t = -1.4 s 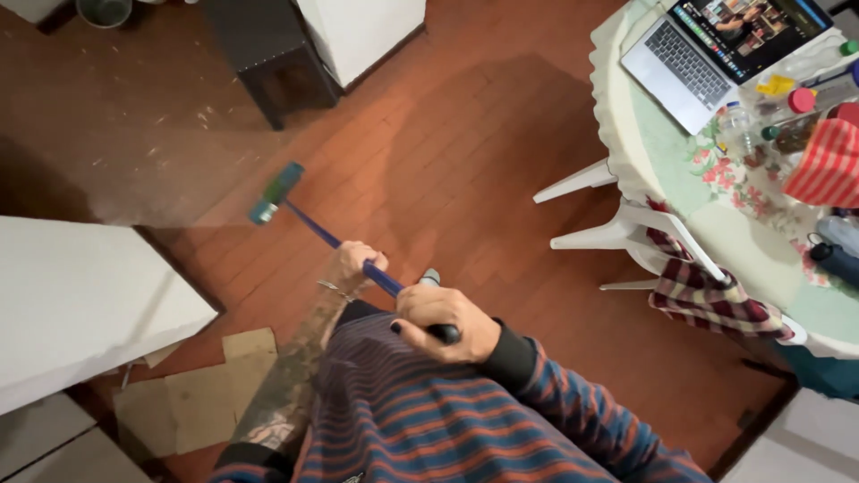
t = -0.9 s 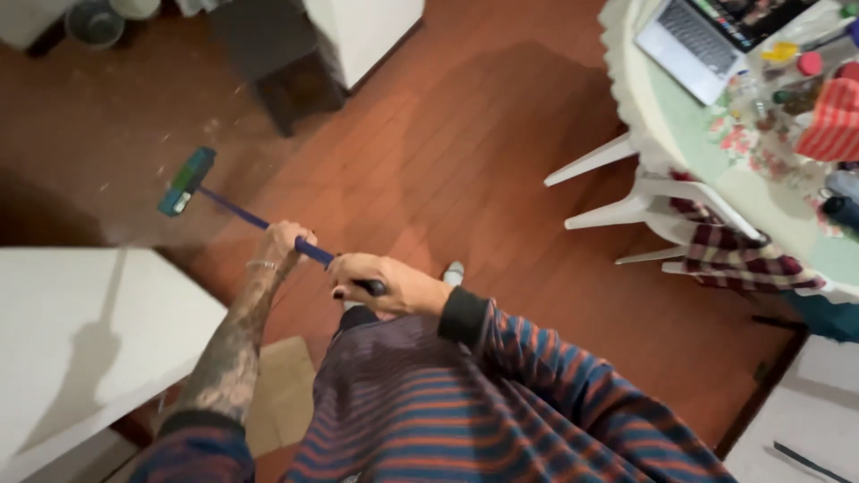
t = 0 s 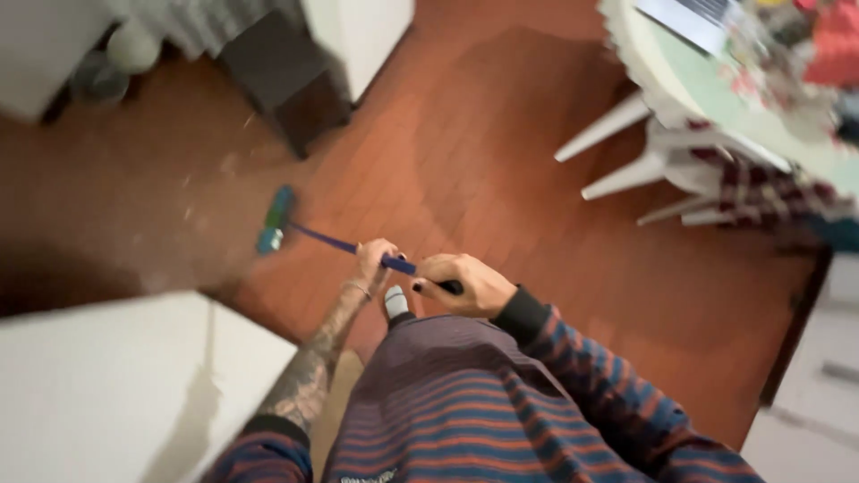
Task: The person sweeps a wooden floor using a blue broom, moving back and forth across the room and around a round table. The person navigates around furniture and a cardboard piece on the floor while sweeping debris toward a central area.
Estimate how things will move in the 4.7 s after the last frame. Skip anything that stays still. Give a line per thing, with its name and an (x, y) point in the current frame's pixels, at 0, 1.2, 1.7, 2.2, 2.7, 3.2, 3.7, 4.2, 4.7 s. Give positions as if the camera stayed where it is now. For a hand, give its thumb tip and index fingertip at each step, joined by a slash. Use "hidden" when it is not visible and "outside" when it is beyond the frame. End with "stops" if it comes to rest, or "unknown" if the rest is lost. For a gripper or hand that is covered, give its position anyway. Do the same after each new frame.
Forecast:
blue-handled broom: (344, 246) (409, 258) (551, 294) (598, 246) (518, 156) (536, 112) outside outside (569, 10)
left hand: (398, 255)/(393, 259) (448, 270)/(446, 275) (578, 323)/(572, 321) (603, 286)/(605, 286) (500, 220)/(514, 208) (541, 183)/(554, 181) (525, 45)/(542, 31) (509, 30)/(525, 20) (548, 102)/(558, 102)
right hand: (418, 285)/(427, 296) (471, 268)/(486, 298) (654, 343)/(651, 366) (721, 316)/(719, 345) (556, 204)/(558, 225) (602, 134)/(592, 161) outside outside outside

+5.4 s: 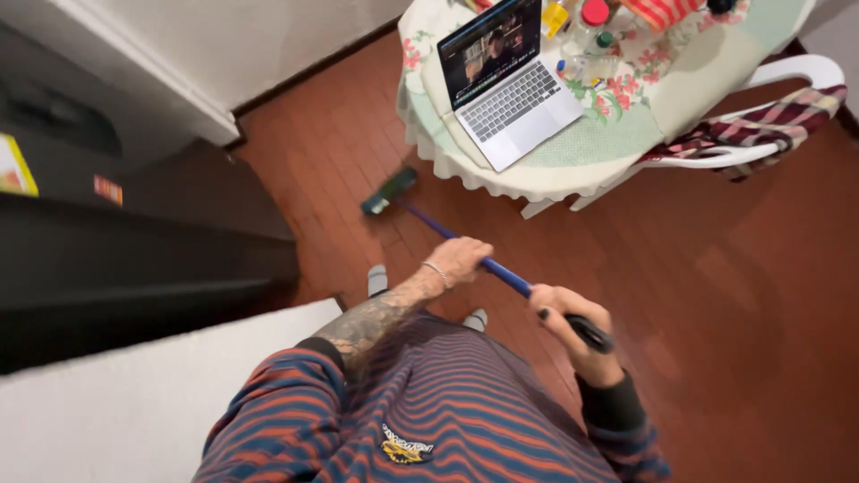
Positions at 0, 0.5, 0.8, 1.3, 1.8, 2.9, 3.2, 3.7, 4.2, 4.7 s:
blue-handled broom: (446, 232) (301, 131) (304, 133) (378, 178) (334, 136) (437, 323) (389, 342) (433, 400) outside (464, 417)
left hand: (483, 269)/(487, 254) (356, 181)/(362, 157) (352, 186)/(357, 167) (433, 230)/(434, 214) (375, 198)/(383, 189) (490, 369)/(490, 366) (416, 374)/(427, 353) (458, 438)/(472, 421) outside (479, 418)/(487, 412)
right hand: (537, 305)/(540, 327) (320, 168)/(327, 183) (318, 171)/(317, 181) (399, 201)/(388, 225) (344, 212)/(339, 222) outside (418, 464)/(412, 474) outside outside outside

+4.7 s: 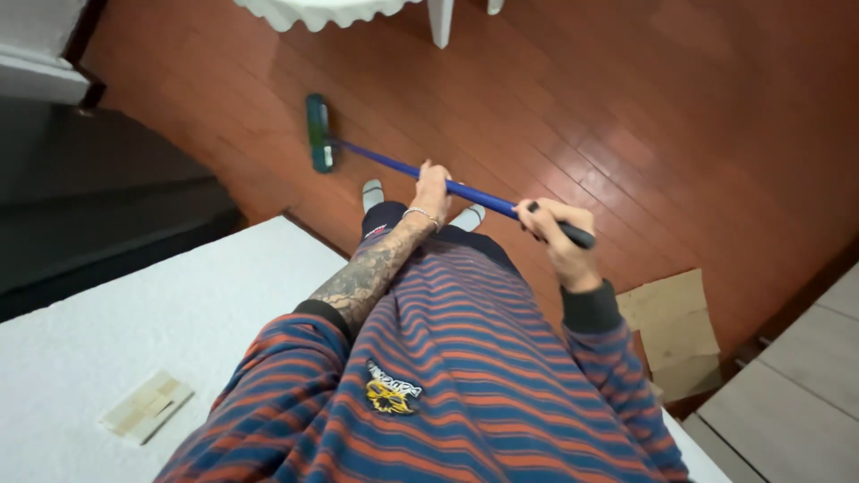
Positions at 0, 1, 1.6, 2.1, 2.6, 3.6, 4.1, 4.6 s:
blue-handled broom: (408, 169) (517, 166) (455, 170) (644, 162) (596, 172) (556, 224) (750, 178) (745, 187)
left hand: (447, 193)/(452, 183) (599, 197)/(595, 188) (510, 179)/(506, 168) (698, 168)/(695, 166) (658, 161)/(658, 158) (585, 206)/(582, 199) (716, 180)/(722, 169) (696, 182)/(697, 173)
right hand: (538, 205)/(547, 240) (831, 239)/(796, 293) (612, 167)/(610, 204) outside outside (776, 223)/(807, 266) outside outside

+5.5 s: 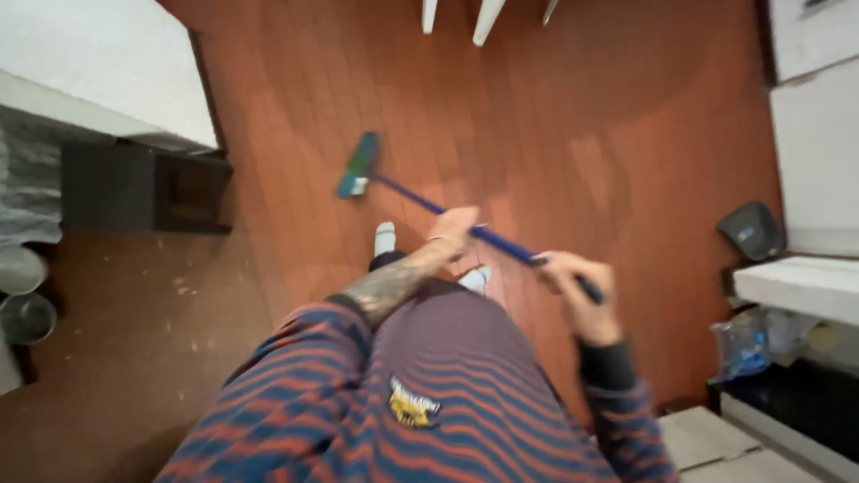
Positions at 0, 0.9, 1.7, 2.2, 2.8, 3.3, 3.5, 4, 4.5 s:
blue-handled broom: (432, 208) (467, 239) (382, 280) (504, 247) (410, 261) (557, 217) (606, 208) (475, 237) (271, 337)
left hand: (476, 233)/(478, 213) (529, 252)/(522, 230) (432, 254)/(427, 257) (548, 233)/(538, 228) (427, 243)/(421, 236) (571, 188)/(556, 202) (615, 203)/(611, 198) (505, 208)/(499, 203) (332, 290)/(326, 285)
right hand: (542, 264)/(539, 280) (640, 297)/(641, 304) (480, 299)/(497, 323) (691, 248)/(698, 280) (519, 233)/(522, 254) (698, 199)/(692, 228) (768, 208)/(797, 251) (649, 200)/(665, 226) (377, 346)/(387, 344)

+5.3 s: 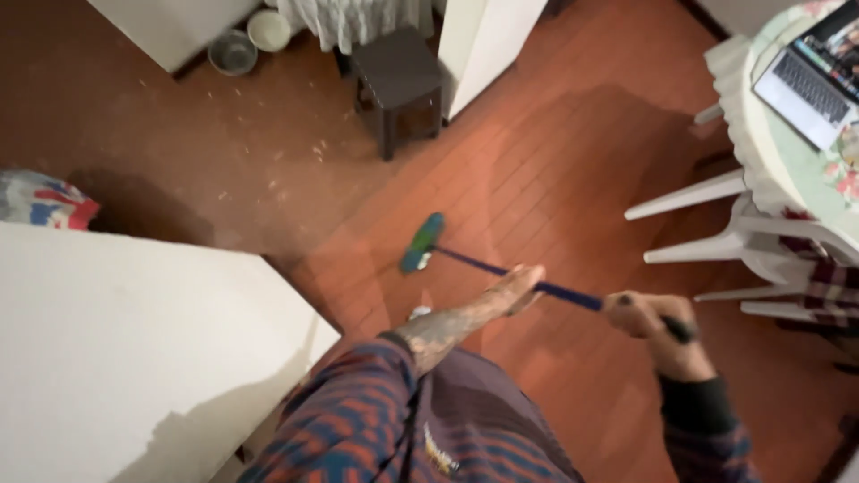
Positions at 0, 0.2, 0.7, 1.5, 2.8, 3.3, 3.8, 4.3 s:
blue-handled broom: (497, 271) (511, 279) (409, 269) (581, 337) (528, 341) (698, 441) outside (690, 422)
left hand: (542, 295)/(537, 286) (563, 304)/(557, 298) (454, 293)/(451, 285) (601, 344)/(598, 342) (529, 338)/(534, 336) (686, 426)/(684, 426) outside/(792, 475) (642, 403)/(646, 401)
right hand: (620, 300)/(612, 322) (666, 324)/(677, 362) (510, 331)/(519, 350) (727, 424)/(711, 420) (659, 442)/(642, 437) outside outside outside

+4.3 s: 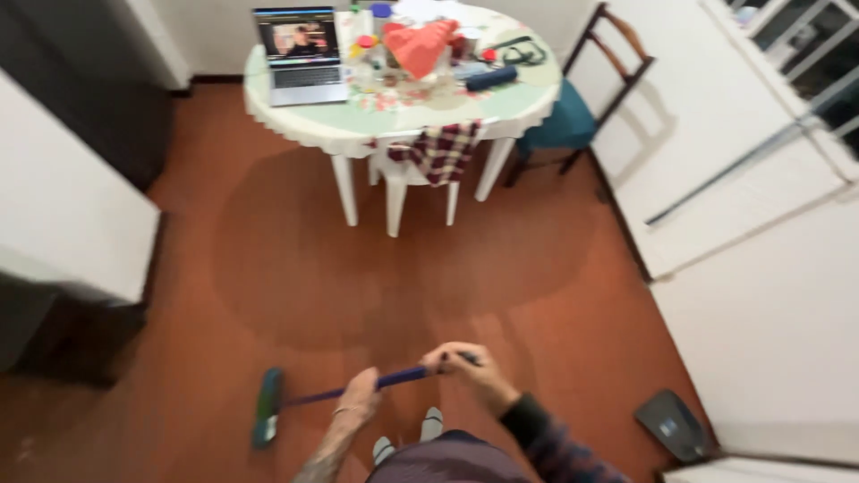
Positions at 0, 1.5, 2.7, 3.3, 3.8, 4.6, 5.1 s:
blue-handled broom: (336, 393) (535, 295) (500, 330) (556, 305) (405, 380) (409, 386) (556, 319)
left hand: (377, 387)/(378, 382) (551, 319)/(549, 305) (536, 334)/(524, 327) (608, 303)/(590, 303) (446, 360)/(437, 359) (451, 363)/(442, 363) (584, 304)/(577, 301)
right hand: (446, 353)/(438, 365) (658, 264)/(683, 292) (596, 284)/(610, 301) (700, 248)/(727, 270) (507, 306)/(521, 322) (492, 341)/(503, 352) (665, 282)/(692, 296)

